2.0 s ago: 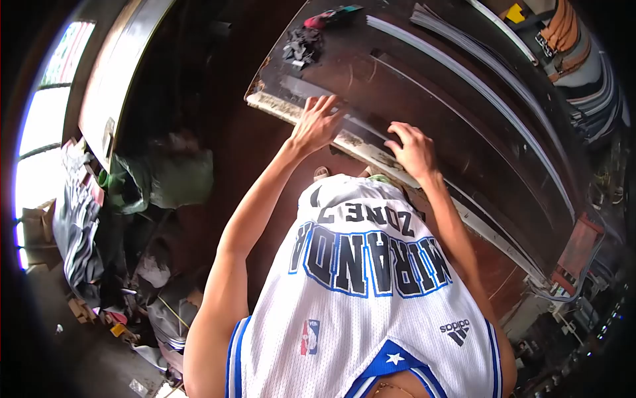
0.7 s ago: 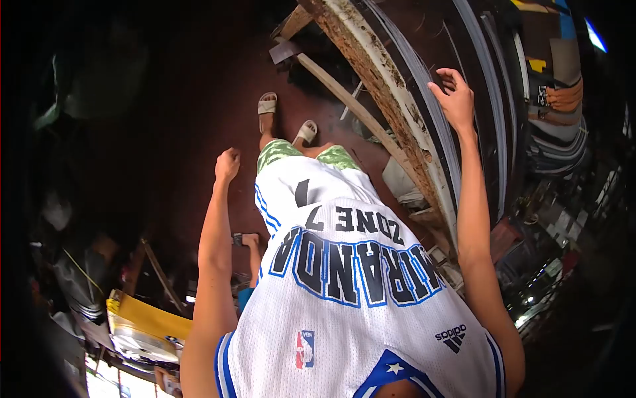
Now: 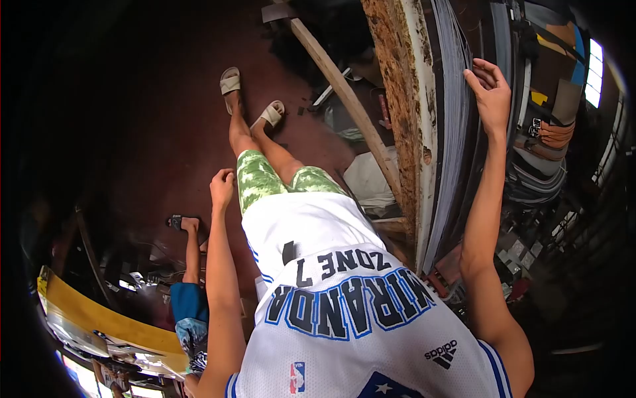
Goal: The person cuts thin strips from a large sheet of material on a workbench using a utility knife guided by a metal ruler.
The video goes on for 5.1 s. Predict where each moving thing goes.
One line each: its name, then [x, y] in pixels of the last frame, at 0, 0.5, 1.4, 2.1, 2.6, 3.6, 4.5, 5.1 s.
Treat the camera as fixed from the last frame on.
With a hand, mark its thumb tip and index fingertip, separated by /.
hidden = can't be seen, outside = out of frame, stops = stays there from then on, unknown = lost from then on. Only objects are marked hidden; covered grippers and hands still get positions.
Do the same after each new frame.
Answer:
stack of long dark strips with grey edges: [461, 129] [456, 118] [457, 121] [453, 122] [446, 121] [454, 127] [464, 144] [546, 134]

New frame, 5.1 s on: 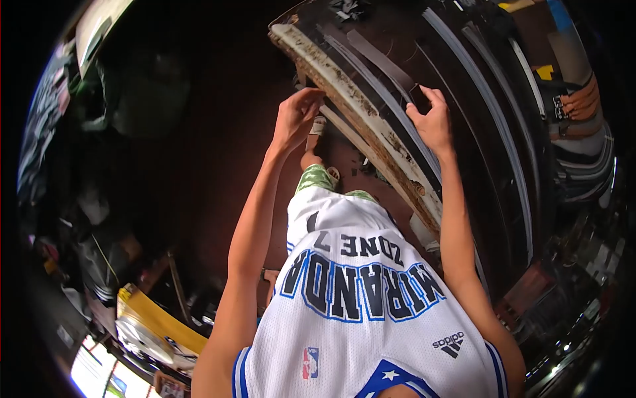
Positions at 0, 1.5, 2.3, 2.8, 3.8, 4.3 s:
long dark brown leather strip: [405, 88] [407, 107] [410, 137] [400, 148] [402, 153] [444, 165]
stack of long dark strips with grey edges: [412, 124] [408, 119] [416, 148] [403, 167] [410, 161] [409, 160]
left hand: [319, 102]/[323, 95] [378, 78]/[397, 67] [369, 129]/[396, 100] [373, 116]/[370, 111] [405, 128]/[404, 125] [461, 148]/[456, 143]
right hand: [410, 103]/[418, 85] [407, 119]/[422, 94] [414, 145]/[414, 129] [391, 157]/[390, 141] [373, 163]/[375, 141] [379, 147]/[389, 122]

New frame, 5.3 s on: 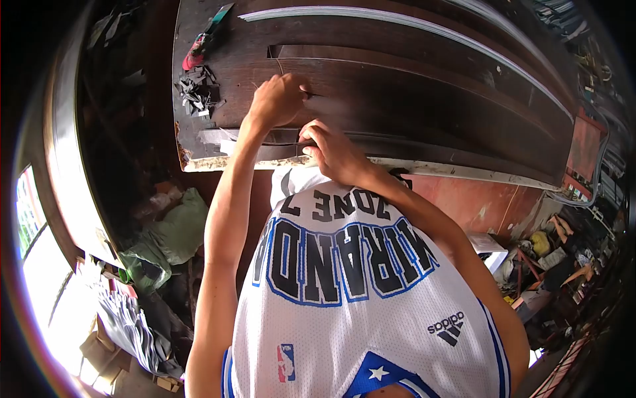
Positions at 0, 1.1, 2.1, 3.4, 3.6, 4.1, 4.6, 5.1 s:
long dark brown leather strip: [343, 107] [312, 110] [311, 116] stops
stack of long dark strips with grey edges: [353, 144] [345, 147] [334, 149] [320, 143] [304, 148] [289, 116] [306, 77] [301, 57]
left hand: [302, 96]/[304, 93] [152, 120]/[157, 114] [267, 136]/[268, 108] [258, 143]/[262, 124] [261, 141]/[264, 117] [254, 190]/[250, 186] [387, 221]/[387, 219] [358, 219]/[360, 216]
right hand: [310, 148]/[304, 138] [305, 147]/[304, 142] [305, 145]/[303, 137] [306, 146]/[300, 122] [302, 140]/[302, 121] [283, 95]/[285, 78] [268, 50]/[278, 33] [266, 43]/[273, 18]

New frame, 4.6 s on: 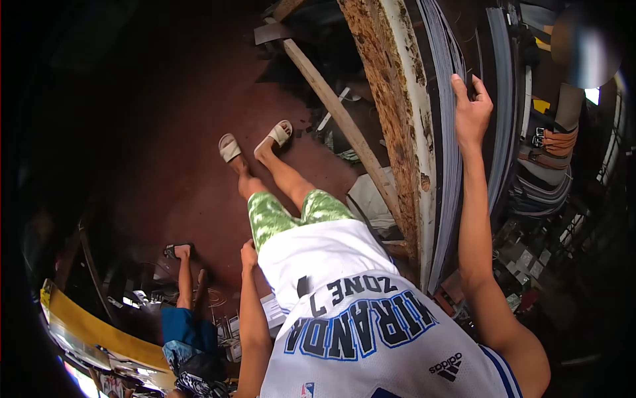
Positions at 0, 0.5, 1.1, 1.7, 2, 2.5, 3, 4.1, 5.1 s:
long dark brown leather strip: [358, 118] [358, 118] [358, 118] [474, 88] [477, 111] [496, 178] [513, 231] [493, 214] [493, 214]
stack of long dark strips with grey edges: [449, 129] [460, 116] [499, 114] stops
left hand: [259, 243]/[257, 239] [239, 224]/[241, 221] [203, 144]/[202, 140] outside outside unknown
right hand: [454, 76]/[459, 76] [452, 67]/[465, 65] [478, 89]/[471, 88] [480, 173]/[488, 169] [483, 180]/[491, 180] [504, 221]/[505, 218] [502, 287]/[503, 284] [376, 323]/[373, 323] [456, 319]/[461, 317]

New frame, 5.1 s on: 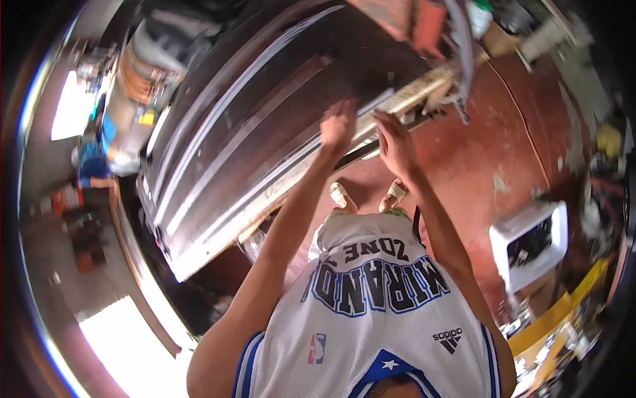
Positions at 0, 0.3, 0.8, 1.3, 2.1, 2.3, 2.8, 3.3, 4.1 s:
stack of long dark strips with grey edges: [283, 164] [279, 177] [273, 179] [262, 191] [245, 214] [269, 196] [190, 255] [190, 255] [189, 238]
left hand: [354, 115]/[353, 100] [349, 114]/[347, 106] [340, 137]/[337, 124] [349, 143]/[338, 117] [225, 230]/[210, 217] [197, 250]/[181, 241] [244, 285]/[246, 283] [265, 291]/[269, 288] [308, 276]/[311, 273]
right hand: [379, 131]/[374, 117] [383, 103]/[376, 97] [403, 94]/[392, 86] [403, 95]/[398, 89] [419, 94]/[410, 85] [420, 90]/[406, 76] [189, 258]/[181, 251] [191, 253]/[184, 248] [183, 240]/[179, 234]

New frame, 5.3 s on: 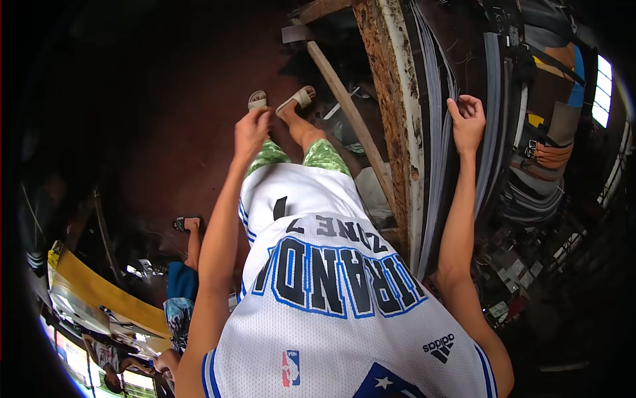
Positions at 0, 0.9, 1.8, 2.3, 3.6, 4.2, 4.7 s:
stack of long dark strips with grey edges: [441, 134] [415, 138] [413, 146] [410, 151] [403, 146] [398, 149] [403, 155]
left hand: [268, 113]/[270, 111] [410, 102]/[414, 98] [410, 108]/[410, 102] [404, 113]/[398, 110] [388, 153]/[384, 143] [386, 147]/[368, 140] [382, 144]/[370, 137]
right hand: [449, 100]/[458, 97] [420, 108]/[434, 94] [419, 113]/[434, 102] [415, 120]/[429, 105] [404, 128]/[422, 120] [400, 136]/[415, 134] [399, 140]/[416, 136]

